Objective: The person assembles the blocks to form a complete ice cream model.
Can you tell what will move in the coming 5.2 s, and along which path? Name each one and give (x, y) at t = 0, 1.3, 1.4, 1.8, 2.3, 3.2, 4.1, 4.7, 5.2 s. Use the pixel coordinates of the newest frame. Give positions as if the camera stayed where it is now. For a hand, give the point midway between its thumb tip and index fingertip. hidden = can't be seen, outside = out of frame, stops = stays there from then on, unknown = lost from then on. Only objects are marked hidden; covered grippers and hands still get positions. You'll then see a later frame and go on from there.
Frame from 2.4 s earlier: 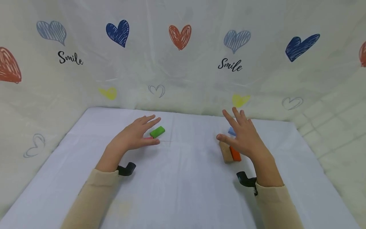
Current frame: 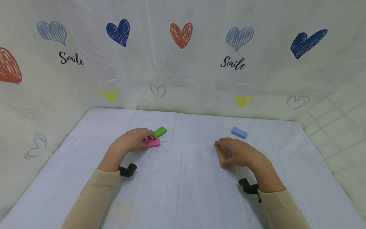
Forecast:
natural wooden block: (221, 155) (217, 156) (217, 156) (213, 156) (209, 158) (202, 161) (198, 161) stops
pink block: (153, 143) (160, 144) (160, 144) (160, 144) (162, 144) (167, 144) (175, 142) (180, 143) (187, 142)
left hand: (156, 144) (163, 145) (163, 145) (164, 145) (165, 145) (170, 145) (178, 143) (183, 143) (191, 142)
right hand: (225, 154) (221, 154) (220, 154) (216, 156) (211, 157) (203, 160) (198, 161) (202, 153) (209, 142)

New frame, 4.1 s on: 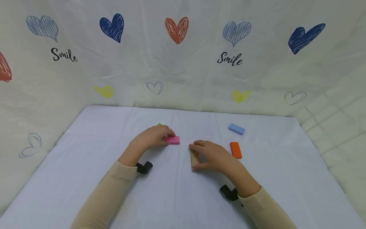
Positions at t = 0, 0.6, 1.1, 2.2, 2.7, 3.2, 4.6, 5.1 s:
pink block: (172, 140) (177, 140) (184, 139) (193, 140) stops
left hand: (176, 141) (180, 141) (188, 140) (192, 140) stops
right hand: (196, 158) (199, 150) (207, 140) (206, 146) (207, 147) (207, 147) (203, 143) (206, 140)

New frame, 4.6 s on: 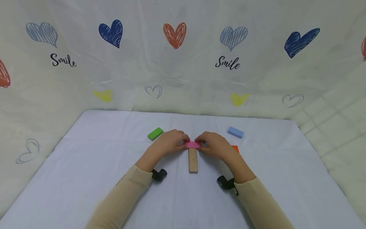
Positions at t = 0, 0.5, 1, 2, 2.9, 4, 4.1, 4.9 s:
orange block: (236, 149) (236, 149) (236, 149) (228, 150) (221, 144) (213, 143) (212, 143) (210, 142)
right hand: (202, 146) (205, 143) (231, 139) (233, 150) (228, 146) (222, 145) (221, 145) (218, 145)

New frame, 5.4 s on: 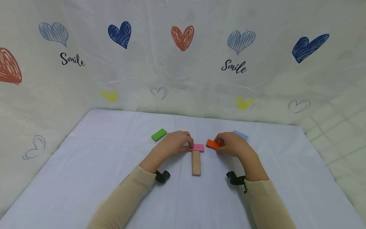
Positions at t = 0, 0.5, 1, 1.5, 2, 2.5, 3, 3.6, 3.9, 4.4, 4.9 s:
orange block: (213, 145) (212, 145) (211, 145) (210, 144) (208, 143) (207, 143) (206, 142) (204, 142) (203, 142) (202, 142) (200, 142)
right hand: (221, 147) (219, 147) (218, 147) (216, 146) (215, 145) (214, 145) (212, 145) (212, 144) stops

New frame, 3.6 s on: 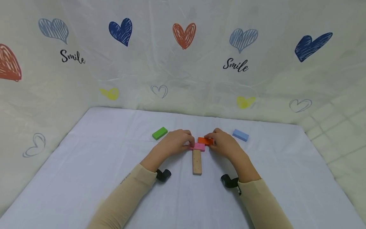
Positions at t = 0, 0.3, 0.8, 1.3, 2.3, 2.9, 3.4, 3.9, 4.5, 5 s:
orange block: (205, 141) (204, 141) (203, 141) (201, 141) (198, 140) stops
right hand: (213, 143) (212, 143) (211, 142) (210, 143) (208, 142) (205, 146) stops

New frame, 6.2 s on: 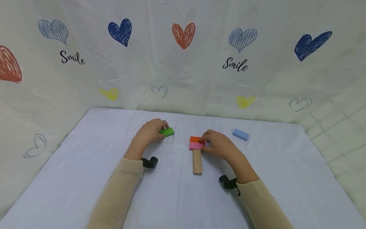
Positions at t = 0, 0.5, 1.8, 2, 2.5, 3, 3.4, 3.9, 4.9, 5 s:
green block: (167, 132) (173, 134) (182, 135) (183, 135) (185, 134) (187, 134) (191, 134) (193, 133) (196, 134) (196, 134)
left hand: (170, 133) (177, 134) (185, 134) (186, 134) (187, 136) (190, 137) (193, 139) stops

